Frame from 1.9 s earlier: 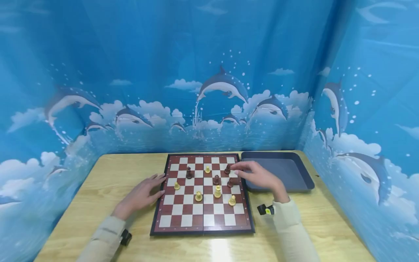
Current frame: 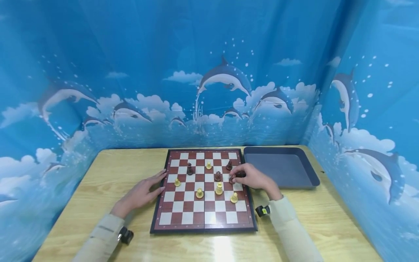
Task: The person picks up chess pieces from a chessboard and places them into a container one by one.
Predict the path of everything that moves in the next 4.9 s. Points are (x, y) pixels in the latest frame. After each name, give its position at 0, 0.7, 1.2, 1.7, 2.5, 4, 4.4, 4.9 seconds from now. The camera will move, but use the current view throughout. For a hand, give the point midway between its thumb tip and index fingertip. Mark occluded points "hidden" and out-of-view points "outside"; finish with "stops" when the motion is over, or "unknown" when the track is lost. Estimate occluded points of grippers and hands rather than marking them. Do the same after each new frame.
dark brown chess pawn: (232, 180) (233, 176) (239, 172) (242, 168) (250, 164) (269, 165) (270, 164) (271, 160)
right hand: (231, 179) (232, 173) (238, 169) (242, 165) (250, 161) (268, 162) stops

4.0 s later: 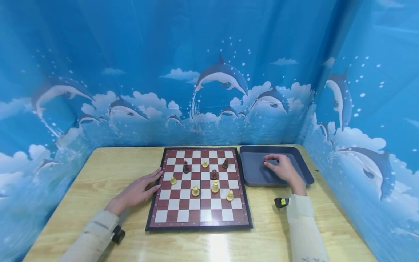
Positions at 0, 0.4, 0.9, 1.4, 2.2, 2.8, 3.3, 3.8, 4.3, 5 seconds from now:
cream chess pawn: (230, 196) (230, 196) (230, 196) (230, 196) (230, 196) (230, 196) (229, 195) (229, 195) (230, 195) (227, 182)
right hand: (263, 161) (266, 160) (264, 159) (257, 161) (241, 172) (224, 193) (223, 199) (226, 197) (229, 196) (227, 181)

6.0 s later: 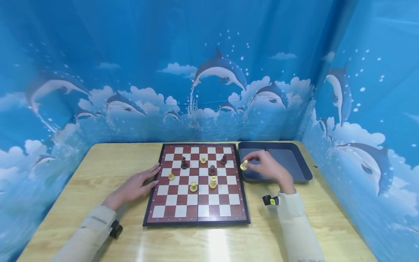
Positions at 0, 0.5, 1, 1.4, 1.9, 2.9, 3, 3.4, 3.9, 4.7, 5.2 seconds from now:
cream chess pawn: (244, 165) (259, 161) (265, 159) (271, 159) (277, 159) stops
right hand: (243, 164) (259, 160) (266, 157) (270, 157) (276, 156) (276, 155) (275, 154) (267, 153) (240, 154) (224, 159) (224, 161)

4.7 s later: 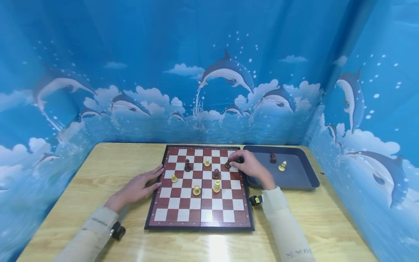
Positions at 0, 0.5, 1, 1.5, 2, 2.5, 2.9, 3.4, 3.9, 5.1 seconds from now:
dark brown chess bishop: (228, 164) (229, 166) (234, 161) (244, 159) (252, 157) (256, 155) (257, 156) (262, 158) (267, 159) hidden
right hand: (229, 162) (228, 165) (234, 159) (244, 155) (253, 153) (257, 152) (259, 153) (262, 154) (264, 153) (251, 157)

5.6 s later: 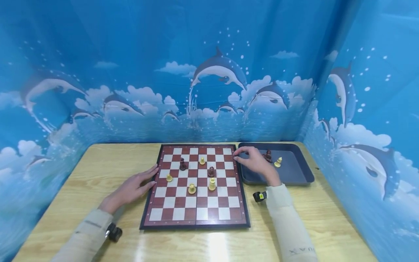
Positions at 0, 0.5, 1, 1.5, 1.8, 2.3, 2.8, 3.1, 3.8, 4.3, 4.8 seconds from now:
dark brown chess rook: (211, 172) (211, 172) (211, 172) (212, 172) (213, 172) (218, 164) (223, 160) (230, 155) (237, 154) (246, 154) (258, 155)
right hand: (234, 157) (220, 163) (209, 171) (210, 173) (211, 172) (217, 162) (222, 157) (227, 153) (237, 149) (246, 150) (258, 150)

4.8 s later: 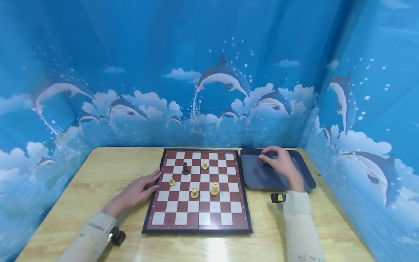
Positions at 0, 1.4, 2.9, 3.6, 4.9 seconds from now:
tall cream chess piece: (214, 188) (214, 188) (214, 188) (214, 188) (228, 174)
right hand: (261, 155) (261, 159) (217, 185) (213, 187) (226, 171)

